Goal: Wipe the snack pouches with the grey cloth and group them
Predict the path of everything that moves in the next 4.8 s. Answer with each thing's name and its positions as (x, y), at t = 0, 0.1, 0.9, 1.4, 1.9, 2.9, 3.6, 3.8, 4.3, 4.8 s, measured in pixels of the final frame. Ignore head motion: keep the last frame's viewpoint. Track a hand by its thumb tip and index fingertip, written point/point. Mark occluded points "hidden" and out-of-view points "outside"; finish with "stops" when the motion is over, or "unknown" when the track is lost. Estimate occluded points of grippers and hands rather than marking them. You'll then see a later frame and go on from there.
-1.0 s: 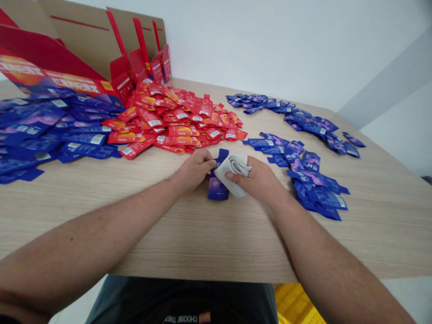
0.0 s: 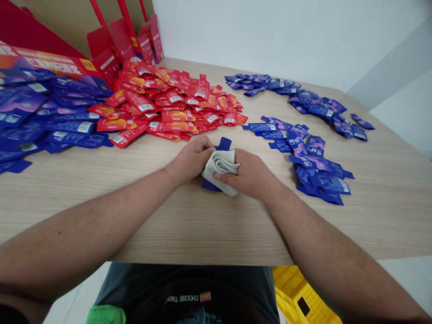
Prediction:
folded grey cloth: (221, 170) (219, 172) (224, 164) (225, 169) (222, 173) (220, 169) (228, 159) (231, 155) (240, 148) (241, 147)
blue snack pouch: (213, 175) (215, 168) (214, 162) (213, 159) (211, 159) (212, 171) (209, 164) (213, 159) (226, 167) (225, 175)
right hand: (218, 171)/(223, 163) (214, 174)/(220, 167) (215, 171)/(221, 164) (221, 175)/(223, 163) (220, 176)/(222, 165) (215, 174)/(219, 167) (218, 160)/(222, 154) (223, 153)/(225, 148) (232, 150)/(234, 142) (234, 147)/(237, 141)

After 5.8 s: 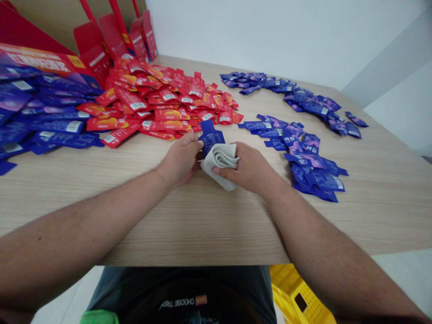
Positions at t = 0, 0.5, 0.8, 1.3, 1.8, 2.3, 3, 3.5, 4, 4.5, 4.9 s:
folded grey cloth: (220, 164) (237, 144) (253, 134) (244, 144) (238, 150) (228, 156) (215, 165) (215, 167) (212, 166) stops
blue snack pouch: (211, 144) (225, 177) (219, 168) (58, 90) (27, 79) hidden hidden hidden hidden hidden hidden
blue snack pouch: (254, 125) (254, 125) (254, 125) (254, 125) (254, 125) (254, 125) (254, 125) (264, 131) (244, 127) (224, 133) (198, 140)
left hand: (207, 143)/(204, 143) (220, 161)/(214, 162) (214, 154)/(207, 156) (29, 83)/(31, 90) (20, 87)/(35, 94) (34, 97)/(47, 96) (242, 128)/(244, 125) (252, 129)/(254, 126) (238, 120)/(235, 122) (200, 153)/(201, 159) (201, 141)/(201, 125)
right hand: (215, 165)/(223, 155) (229, 144)/(235, 133) (243, 134)/(250, 125) (235, 143)/(241, 137) (231, 148)/(235, 147) (223, 156)/(227, 152) (213, 166)/(219, 160) (211, 167)/(217, 161) (207, 170)/(215, 162) (206, 176)/(209, 164) (208, 170)/(209, 162)

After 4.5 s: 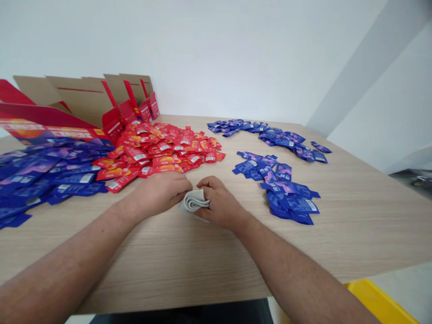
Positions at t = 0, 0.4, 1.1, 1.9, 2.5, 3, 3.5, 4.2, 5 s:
folded grey cloth: (195, 202) (197, 200) (201, 198) (214, 183) (200, 203) (195, 213) (196, 209) (216, 181) (203, 197)
blue snack pouch: (207, 173) (184, 182) (189, 190) (193, 213) (192, 196) (194, 187) (192, 185) (192, 193) (188, 210)
left hand: (186, 192)/(188, 196) (186, 183)/(186, 171) (186, 184)/(180, 190) (191, 204)/(184, 205) (192, 191)/(183, 194) (190, 188)/(181, 192) (188, 186)/(179, 188) (188, 185)/(178, 187) (199, 189)/(192, 193)
right hand: (192, 211)/(195, 200) (194, 206)/(195, 198) (195, 197)/(198, 191) (207, 181)/(211, 176) (195, 203)/(198, 195) (193, 213)/(198, 204) (191, 214)/(198, 204) (207, 183)/(214, 174) (199, 194)/(199, 190)

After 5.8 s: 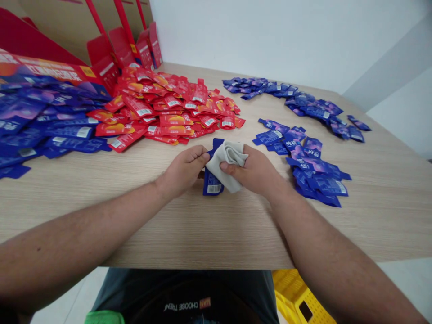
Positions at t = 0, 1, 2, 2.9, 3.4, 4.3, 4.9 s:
folded grey cloth: (227, 164) (234, 153) (217, 173) (228, 163) (222, 171) (224, 162) (246, 146)
blue snack pouch: (213, 173) (218, 186) (210, 150) (218, 184) (205, 165) (209, 181) (164, 148)
left hand: (213, 156)/(206, 162) (217, 171)/(209, 176) (203, 149)/(200, 151) (218, 166)/(213, 167) (201, 147)/(195, 150) (211, 157)/(204, 159) (163, 129)/(155, 137)
right hand: (223, 162)/(226, 153) (228, 152)/(231, 144) (214, 178)/(221, 171) (220, 162)/(227, 153) (214, 177)/(218, 165) (218, 165)/(229, 159) (239, 146)/(250, 148)

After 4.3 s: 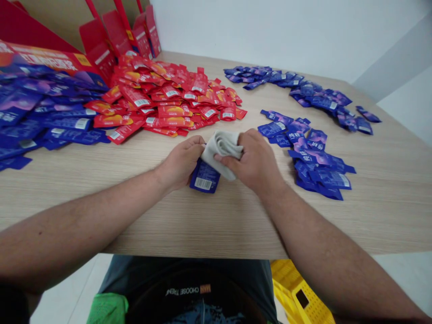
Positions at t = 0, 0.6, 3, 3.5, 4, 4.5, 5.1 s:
folded grey cloth: (222, 153) (246, 137) hidden (220, 152) (248, 132) (223, 158) (230, 151)
blue snack pouch: (207, 172) (159, 138) hidden (40, 154) stops
blue snack pouch: hidden hidden (326, 168) (307, 86) (210, 169) stops
left hand: (208, 148)/(201, 151) (157, 118)/(150, 127) (314, 161)/(306, 165) (303, 61)/(285, 64) (217, 148)/(208, 152) (217, 146)/(212, 151) (213, 153)/(208, 152)
right hand: (216, 156)/(228, 150) (238, 137)/(249, 139) unknown

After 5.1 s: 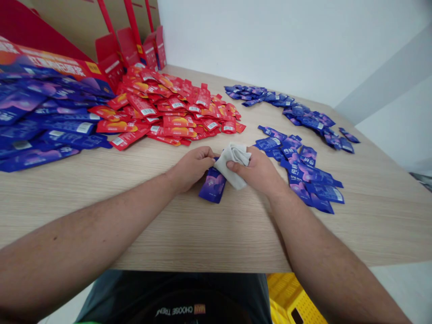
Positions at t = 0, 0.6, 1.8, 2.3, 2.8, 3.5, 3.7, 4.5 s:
folded grey cloth: (233, 164) (231, 167) (219, 175) (216, 180) (221, 180) (229, 165) (229, 165) (234, 158)
blue snack pouch: (214, 183) (214, 184) (216, 166) (217, 159) (217, 158) (212, 166) (211, 168) (223, 173)
left hand: (217, 165)/(212, 163) (218, 167)/(213, 163) (215, 160)/(209, 158) (212, 158)/(208, 156) (212, 157)/(208, 154) unknown
right hand: (227, 166)/(233, 167) (226, 165)/(229, 162) (214, 179)/(221, 172) (212, 183)/(220, 176) (217, 181)/(222, 173) (221, 166)/(222, 157) (223, 162)/(224, 156) (228, 156)/(232, 149)

